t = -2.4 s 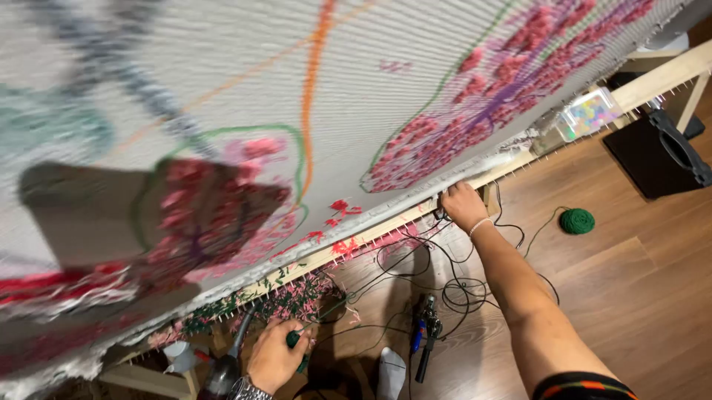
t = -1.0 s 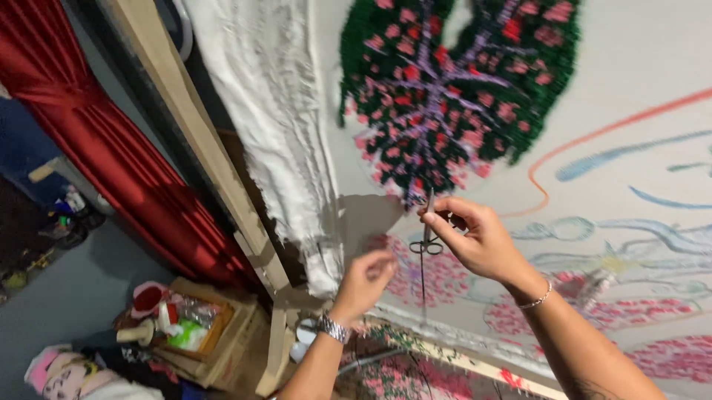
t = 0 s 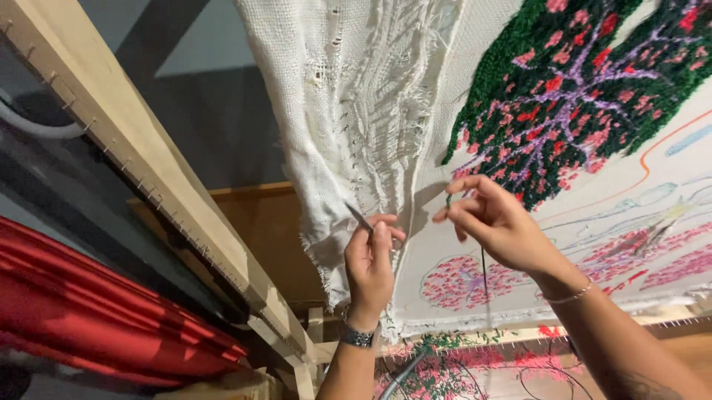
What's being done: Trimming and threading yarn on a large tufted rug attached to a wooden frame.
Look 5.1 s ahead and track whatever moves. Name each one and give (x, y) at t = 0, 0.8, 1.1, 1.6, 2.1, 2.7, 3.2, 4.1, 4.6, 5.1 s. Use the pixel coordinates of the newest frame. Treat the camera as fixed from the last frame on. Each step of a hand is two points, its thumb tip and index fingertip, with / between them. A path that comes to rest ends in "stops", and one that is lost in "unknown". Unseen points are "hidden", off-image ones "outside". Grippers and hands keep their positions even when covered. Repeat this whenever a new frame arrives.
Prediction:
small metal scissors: (365, 223) (411, 190) (428, 202) (453, 205) (451, 206) (454, 210) (451, 216) (461, 219) stops
dark green yarn strand: (484, 267) (458, 244) (453, 244) (460, 260) (449, 257) (455, 261) (461, 265) stops
left hand: (382, 228)/(396, 219) (400, 178)/(415, 184) (424, 183)/(430, 181) (417, 149)/(407, 139) (415, 149)/(401, 156) (414, 161)/(402, 147) (411, 163)/(405, 151) (417, 159)/(408, 149) (421, 154)/(407, 159) (420, 153)/(404, 160)
right hand: (454, 209)/(449, 193) (435, 172)/(429, 166) (436, 169)/(429, 175) (429, 168)/(434, 196) (422, 168)/(432, 194) (424, 173)/(434, 197) (420, 169)/(434, 184) (427, 175)/(444, 189) stops

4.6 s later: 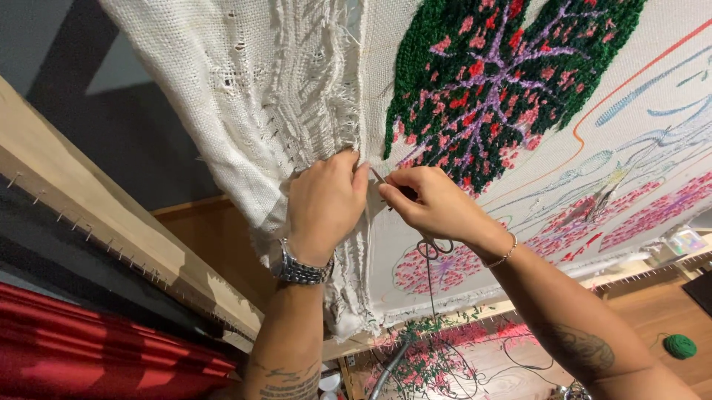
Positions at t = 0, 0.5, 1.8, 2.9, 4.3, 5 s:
small metal scissors: (424, 231) (425, 230) (419, 225) (343, 202) (361, 165) (384, 214)
left hand: (368, 165)/(355, 171) (366, 164)/(352, 172) (369, 162)/(354, 174) (377, 193)/(378, 181) (367, 165)/(358, 170) (368, 187)/(390, 182)
right hand: (382, 190)/(397, 200) (382, 185)/(403, 197) (386, 192)/(393, 215) (388, 191)/(386, 184) (385, 182)/(376, 162) (387, 196)/(383, 181)

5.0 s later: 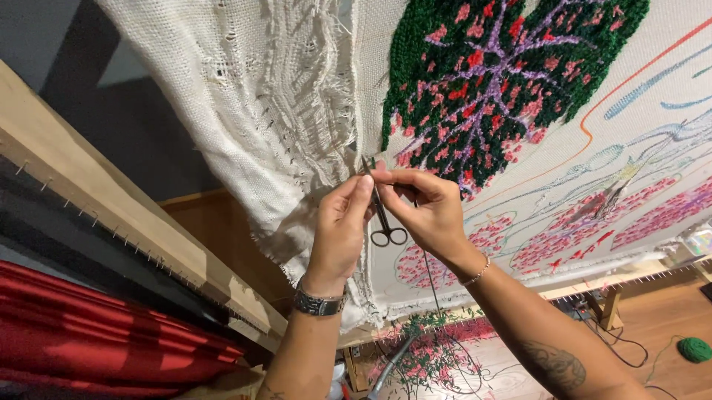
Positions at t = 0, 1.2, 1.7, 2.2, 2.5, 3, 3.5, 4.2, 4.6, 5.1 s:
small metal scissors: (380, 208) (439, 193) (430, 187) (429, 185) (428, 184) (434, 179) (433, 177) (435, 177) (425, 179) (426, 177)
dark green yarn strand: (428, 272) (388, 252) stops
left hand: (363, 180)/(387, 176) (366, 172)/(360, 162) stops
right hand: (384, 190)/(380, 175) (408, 182)/(406, 169) (399, 178)/(398, 165) (398, 174)/(395, 164) (396, 173)/(393, 163) (404, 175)/(400, 165) (403, 171)/(398, 162) (403, 173)/(397, 164) (391, 168)/(391, 161) (392, 169)/(392, 160)

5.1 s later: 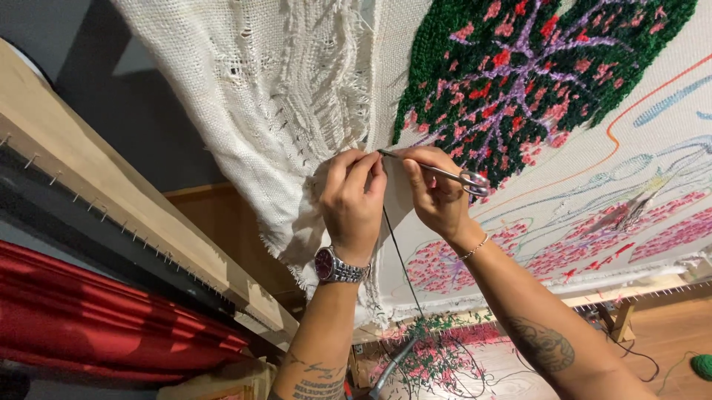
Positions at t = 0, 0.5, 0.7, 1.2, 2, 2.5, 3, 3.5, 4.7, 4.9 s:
left hand: (379, 162)/(373, 154) (377, 167)/(376, 155) (376, 167)/(375, 155) (380, 165)/(374, 157) (376, 169)/(377, 155) (377, 174)/(378, 155) stops

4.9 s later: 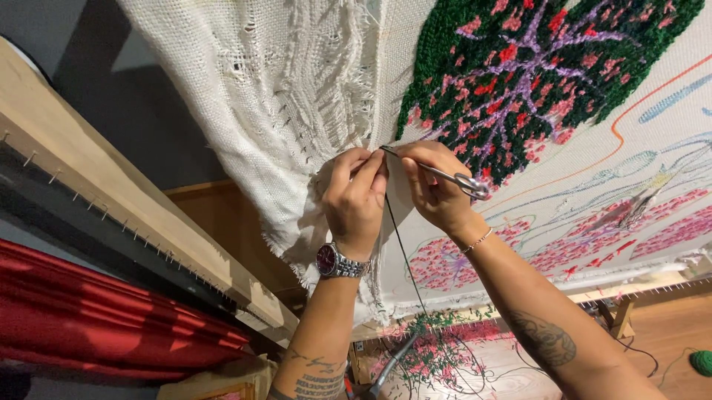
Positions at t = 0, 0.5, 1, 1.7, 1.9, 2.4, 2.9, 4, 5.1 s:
small metal scissors: (443, 176) (448, 175) (449, 175) (450, 171) (437, 176) (431, 173) (435, 168) (435, 164) (434, 160)
dark green yarn strand: (402, 244) (402, 245) (401, 244) (404, 244) (411, 250) (429, 276) (430, 277) (431, 266) (430, 260)
left hand: (378, 174)/(380, 152) (378, 174)/(380, 152) (376, 174)/(380, 152) (386, 161)/(365, 133) (381, 164)/(370, 143) (372, 150)/(372, 156) (374, 144)/(378, 152) (369, 154)/(376, 176) (381, 146)/(379, 166)
right hand: (405, 159)/(407, 152) (412, 160)/(411, 154) (415, 160)/(414, 155) (409, 178)/(414, 171) (392, 178)/(406, 165) (393, 165)/(396, 158) (399, 163)/(395, 157) (395, 165)/(393, 161) (396, 165)/(397, 156)

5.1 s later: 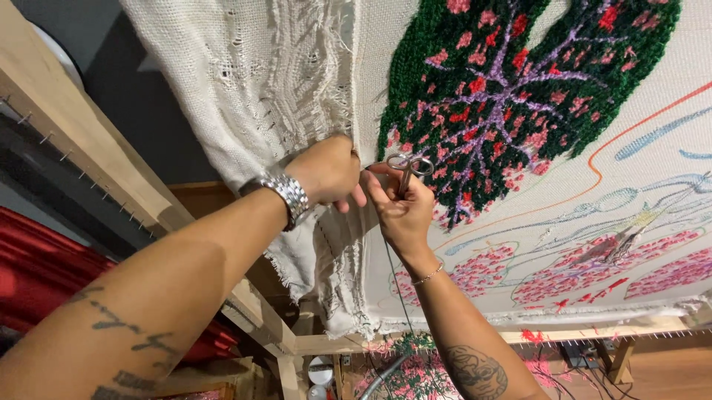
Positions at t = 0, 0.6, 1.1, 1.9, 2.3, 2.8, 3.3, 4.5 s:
small metal scissors: (406, 177) (408, 180) (399, 178) (399, 188) (359, 191) (412, 198) (464, 166) (403, 152)
dark green yarn strand: (393, 270) (392, 266) (396, 276) (366, 249) (372, 265) (369, 250) (370, 240) (369, 240)
left hand: (355, 158)/(355, 177) (353, 171)/(353, 185) (331, 149)/(332, 142) (319, 154)/(325, 150) (310, 158)/(311, 141) (339, 188)/(337, 166) (328, 186)/(333, 175) (337, 177)/(325, 164)
right hand: (371, 177)/(373, 170) (369, 181)/(374, 175) (357, 180)/(391, 198) (349, 168)/(356, 160) (347, 164)/(351, 154) (354, 193)/(359, 175) (424, 164)/(416, 169) (386, 146)/(369, 153)

